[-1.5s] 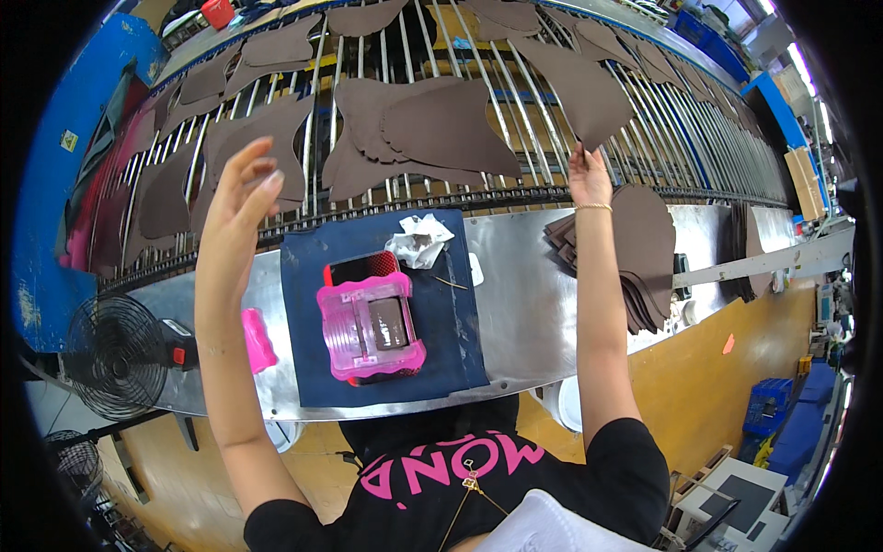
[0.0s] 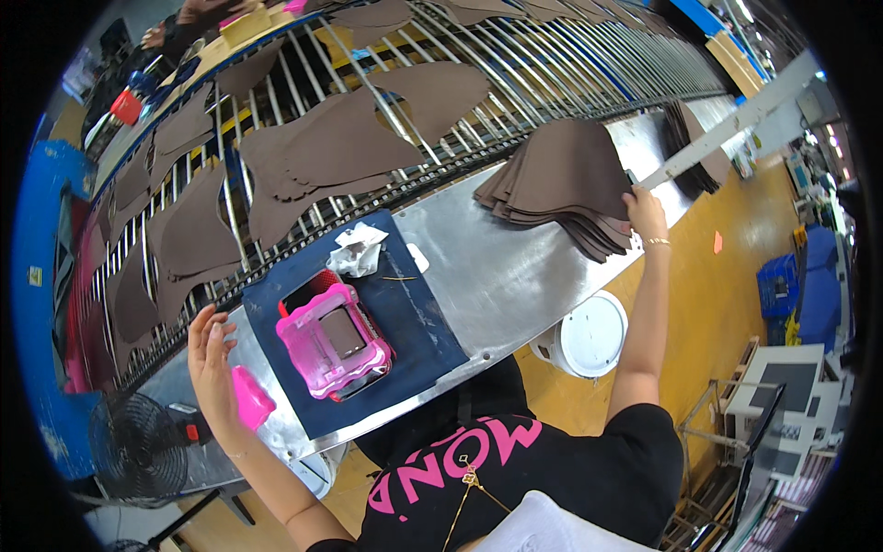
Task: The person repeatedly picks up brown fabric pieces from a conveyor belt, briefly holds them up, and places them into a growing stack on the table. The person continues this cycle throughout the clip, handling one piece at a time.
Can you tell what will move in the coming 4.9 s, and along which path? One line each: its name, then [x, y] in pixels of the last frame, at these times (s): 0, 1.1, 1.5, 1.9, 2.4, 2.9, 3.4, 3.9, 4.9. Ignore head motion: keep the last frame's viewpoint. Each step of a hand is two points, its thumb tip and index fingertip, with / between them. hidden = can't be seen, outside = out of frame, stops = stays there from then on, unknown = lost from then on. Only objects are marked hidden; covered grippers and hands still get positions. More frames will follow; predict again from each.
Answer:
brown scalloped fabric piece: [573, 168] [244, 233] [365, 279] [522, 194] [490, 64] [451, 110] [440, 109] stops
brown scalloped fabric piece: hidden [561, 172] [561, 172] [561, 172] [561, 172] [561, 172] [561, 172] [571, 175] [307, 176]
left hand: [214, 327]/[211, 307] [160, 417]/[156, 409] [250, 369]/[247, 365] [368, 310]/[356, 300] [262, 302]/[237, 270] [230, 347]/[207, 327] [235, 350]/[215, 331] [234, 364]/[215, 346] [221, 314]/[217, 289]
right hand: [621, 194]/[628, 189] [333, 322]/[328, 311] [437, 279]/[429, 282] [580, 223]/[575, 215] [566, 91]/[561, 82] [513, 103]/[516, 95] [603, 203]/[622, 200] [605, 210]/[624, 210] [502, 191]/[486, 166]

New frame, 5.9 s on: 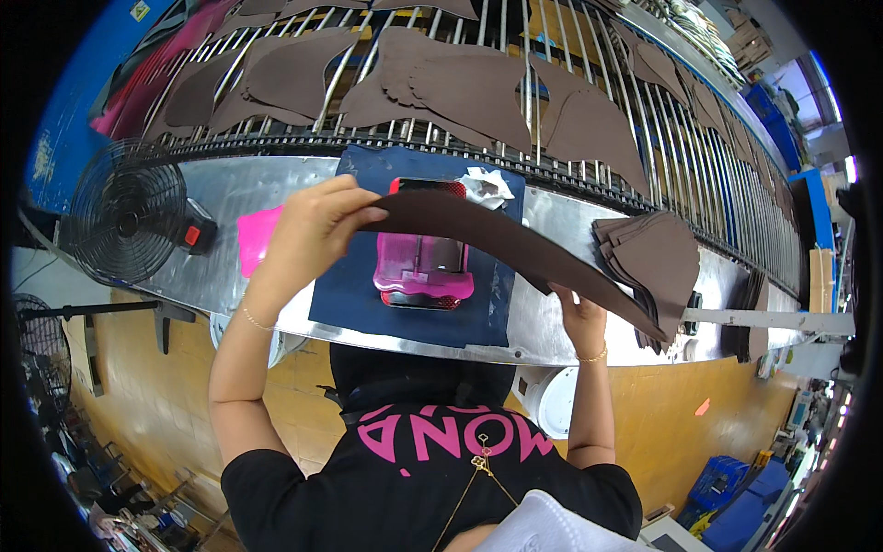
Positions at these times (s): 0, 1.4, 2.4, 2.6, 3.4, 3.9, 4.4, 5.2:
brown scalloped fabric piece: [510, 241] [600, 83] [577, 95] stops
brown scalloped fabric piece: [660, 262] [660, 262] [660, 262] [664, 265] [475, 86] [377, 100] [537, 241] [600, 143]
left hand: [372, 214]/[374, 207] [523, 41]/outside [407, 147]/[402, 112] [400, 150]/[392, 106] [322, 118]/[326, 108] [214, 167]/[221, 159] [378, 214]/[380, 205] [661, 87]/[653, 75]
right hand: [555, 287]/[555, 278] [605, 131]/[613, 129] [656, 307]/[676, 317] [663, 312]/[682, 317] [560, 211]/[578, 178] [456, 230]/[457, 206] [565, 289]/[565, 281] [652, 228]/[683, 202]

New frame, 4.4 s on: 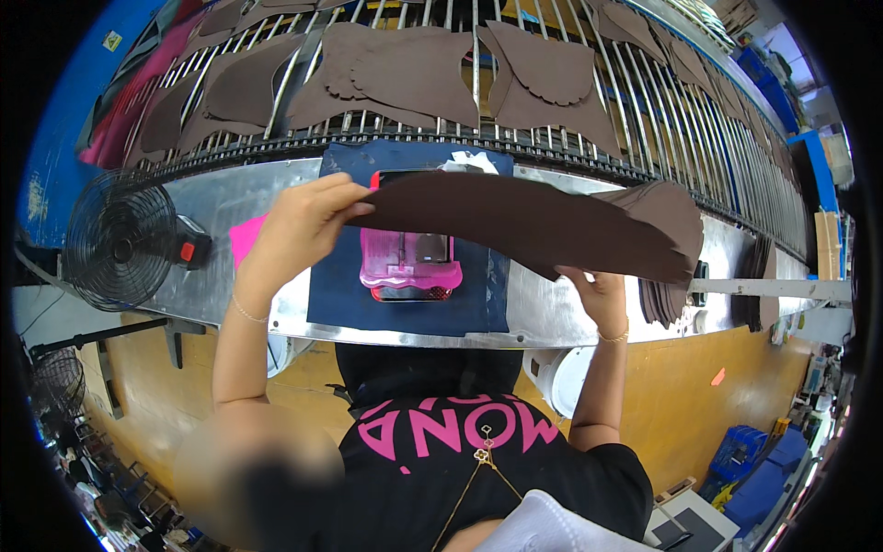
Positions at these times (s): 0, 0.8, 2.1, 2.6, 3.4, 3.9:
brown scalloped fabric piece: [531, 221] [598, 116] [580, 80] stops
brown scalloped fabric piece: [672, 218] [672, 218] [672, 218] [672, 218] [686, 189] [414, 72]
left hand: [358, 212]/[359, 202] [638, 47]/[628, 36] [316, 137]/[308, 91] unknown
right hand: [562, 269]/[561, 261] [647, 199]/[678, 169] [578, 125]/[564, 136] [669, 280]/[681, 291] [715, 266]/[715, 257] [498, 199]/[507, 165]

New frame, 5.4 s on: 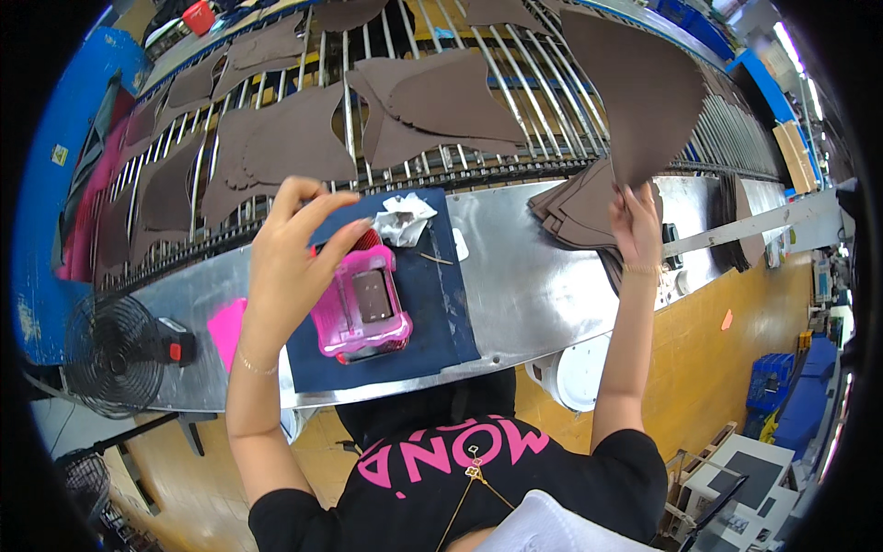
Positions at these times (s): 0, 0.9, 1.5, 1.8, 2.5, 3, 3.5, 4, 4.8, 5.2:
brown scalloped fabric piece: [639, 94] [549, 95] stops
brown scalloped fabric piece: [596, 203] [596, 203] [596, 203] [634, 211] [309, 162] [280, 188] [476, 294] [594, 111] [552, 110] [540, 110]
left hand: [361, 228]/[347, 202] [273, 268]/[266, 256] [281, 278]/[277, 262] [282, 286]/[275, 263] [206, 275]/[218, 261] [162, 332]/[166, 325] [320, 293]/[324, 283] [389, 229]/[389, 178] [266, 262]/[244, 225] [247, 265]/[242, 236]
right hand: [625, 189]/[631, 170] [628, 150]/[626, 145] [635, 247]/[662, 244] [655, 256]/[668, 242] [445, 238]/[444, 186] [382, 274]/[373, 263] [535, 286]/[525, 275] [676, 167]/[674, 152] [602, 129]/[604, 118] [636, 217]/[646, 210]

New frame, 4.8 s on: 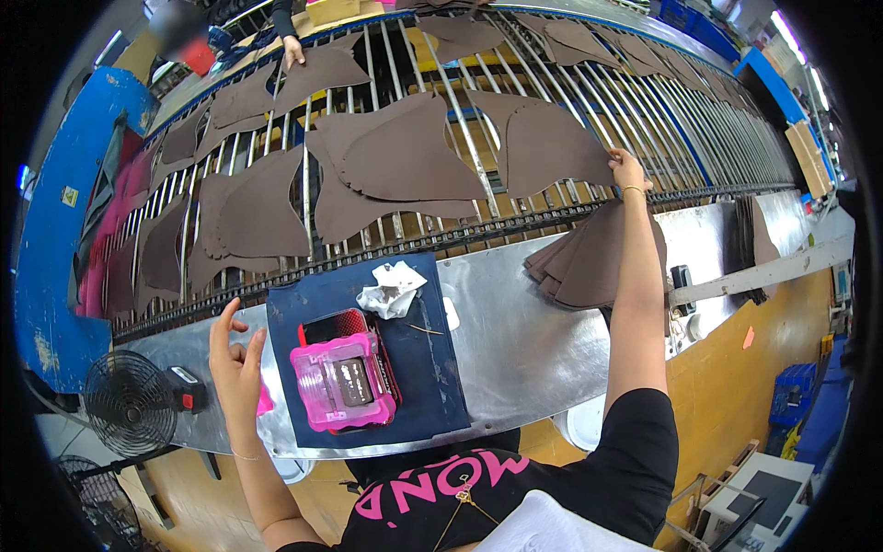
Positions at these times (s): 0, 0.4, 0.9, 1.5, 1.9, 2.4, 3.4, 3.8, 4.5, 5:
brown scalloped fabric piece: [552, 146] [535, 154] stops
brown scalloped fabric piece: [596, 259] [596, 259] [625, 261] [486, 204] [248, 259] [269, 278] [587, 281] [551, 145] [510, 118] [497, 127]
left hand: [258, 339]/[234, 305] [241, 341]/[234, 314] [257, 348]/[258, 328] [282, 335]/[270, 298] [161, 376]/[165, 366] [188, 392]/[191, 387] [478, 153]/[476, 133] [502, 21]/outside [234, 302]/[207, 264] [264, 314]/[236, 276]
right hand: [607, 160]/[609, 147] [644, 259]/[655, 250] [652, 296]/[668, 295] [624, 293]/[611, 269] [367, 353]/[367, 324] [381, 368]/[374, 357] [654, 304]/[660, 292] [599, 201]/[601, 199] [533, 144]/[527, 148] [642, 286]/[666, 285]

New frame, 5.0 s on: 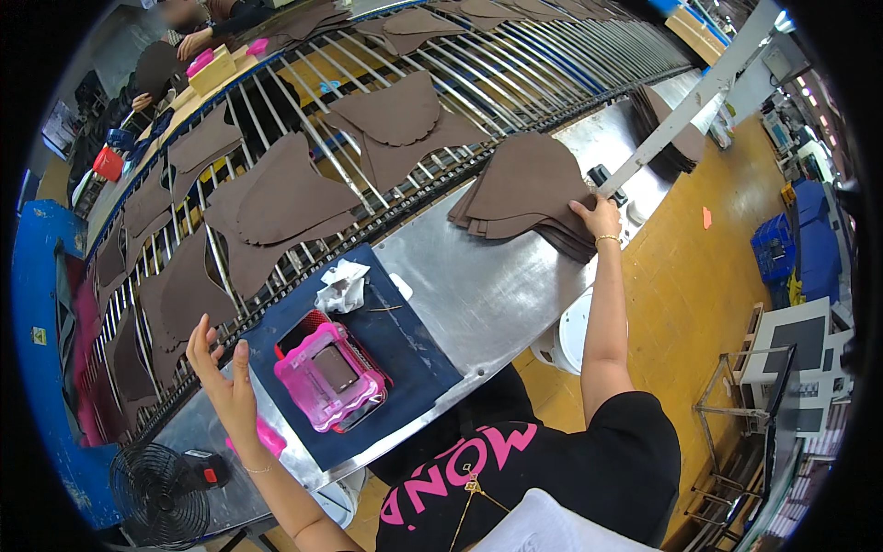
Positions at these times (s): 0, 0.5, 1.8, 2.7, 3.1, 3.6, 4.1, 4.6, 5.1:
brown scalloped fabric piece: [531, 177] [533, 177] [234, 210] [218, 330] [357, 334] [501, 243] [335, 128] [348, 121] [402, 115]
left hand: [238, 343]/[204, 319] [245, 367]/[208, 345] [204, 366]/[211, 362] [184, 455]/[183, 449] [272, 393]/[269, 387] [341, 278]/[345, 278] [271, 65]/[272, 54] [242, 188]/[247, 124] [185, 375]/[142, 357]
right hand: [571, 201]/[593, 192] [569, 206]/[593, 198] [369, 250]/[351, 216] [331, 356]/[315, 350] [449, 306]/[434, 298] [559, 232]/[552, 231] [410, 175]/[420, 132] [363, 167]/[362, 154] [391, 140]/[390, 141]

